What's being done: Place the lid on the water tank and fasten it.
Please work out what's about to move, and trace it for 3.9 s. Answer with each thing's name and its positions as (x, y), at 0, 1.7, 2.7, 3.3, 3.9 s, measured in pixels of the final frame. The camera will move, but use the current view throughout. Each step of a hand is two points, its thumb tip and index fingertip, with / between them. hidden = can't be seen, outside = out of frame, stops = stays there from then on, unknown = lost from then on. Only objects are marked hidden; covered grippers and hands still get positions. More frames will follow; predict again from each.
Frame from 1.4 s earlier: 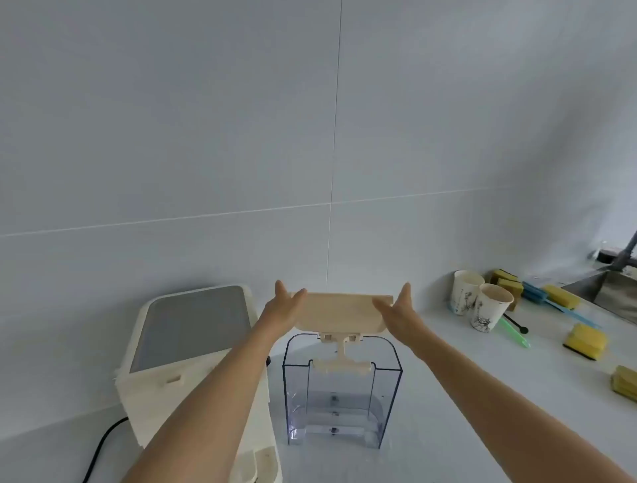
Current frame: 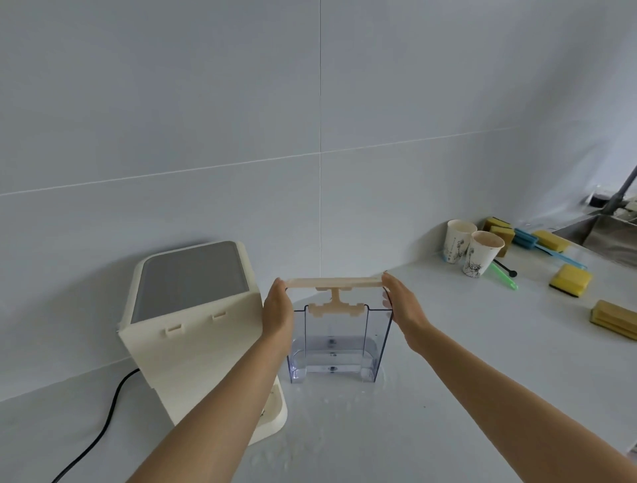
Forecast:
beige tank lid: (334, 284) (336, 294) (353, 302) (356, 302) (350, 300)
clear plastic water tank: (335, 341) (340, 341) (352, 368) (352, 372) (344, 355)
left hand: (279, 283)/(278, 279) (321, 291)/(301, 316) (339, 279)/(342, 286) (389, 328)/(336, 289) (353, 334)/(327, 301)
right hand: (383, 276)/(381, 275) (352, 291)/(366, 296) (346, 315)/(363, 326) (332, 280)/(329, 269) (336, 287)/(340, 277)

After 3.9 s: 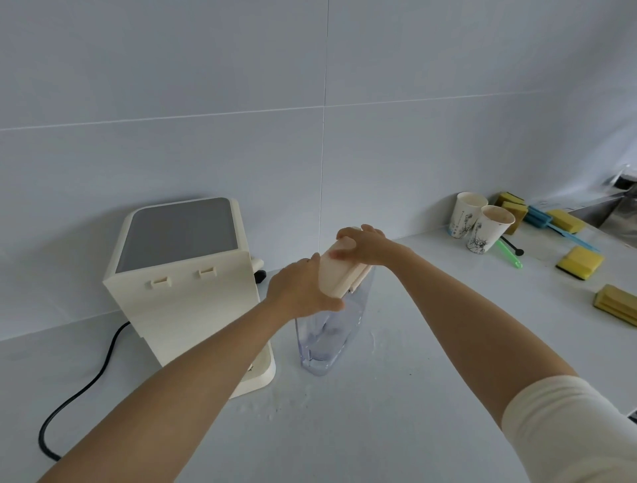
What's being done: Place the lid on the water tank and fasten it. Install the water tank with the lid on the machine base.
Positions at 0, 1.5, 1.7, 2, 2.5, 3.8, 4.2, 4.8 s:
beige tank lid: (343, 267) (347, 264) (347, 265) (347, 265) (343, 261) (169, 242) (173, 247) (182, 262)
clear plastic water tank: (333, 321) (342, 314) (342, 314) (342, 315) (339, 316) (180, 321) (182, 321) (187, 333)
left hand: (343, 300)/(319, 266) (322, 310)/(304, 270) (325, 311)/(305, 275) (324, 310)/(305, 275) (319, 311)/(307, 278) (144, 327)/(144, 294) (145, 329)/(144, 300) (154, 342)/(156, 308)
right hand: (330, 252)/(336, 243) (365, 313)/(387, 263) (361, 320)/(384, 274) (360, 318)/(385, 278) (359, 318)/(380, 273) (210, 315)/(225, 260) (211, 318)/(233, 266) (218, 328)/(234, 274)

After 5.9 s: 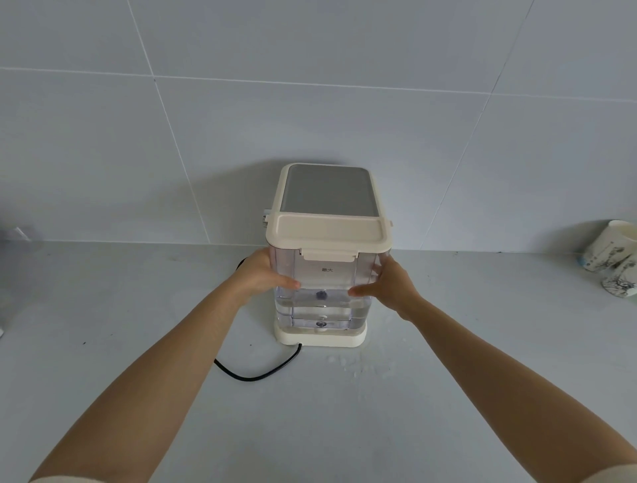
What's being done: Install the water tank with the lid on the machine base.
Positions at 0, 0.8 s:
left hand: (300, 289)/(298, 257) (306, 263)/(274, 224)
right hand: (346, 294)/(365, 252) (349, 270)/(395, 223)

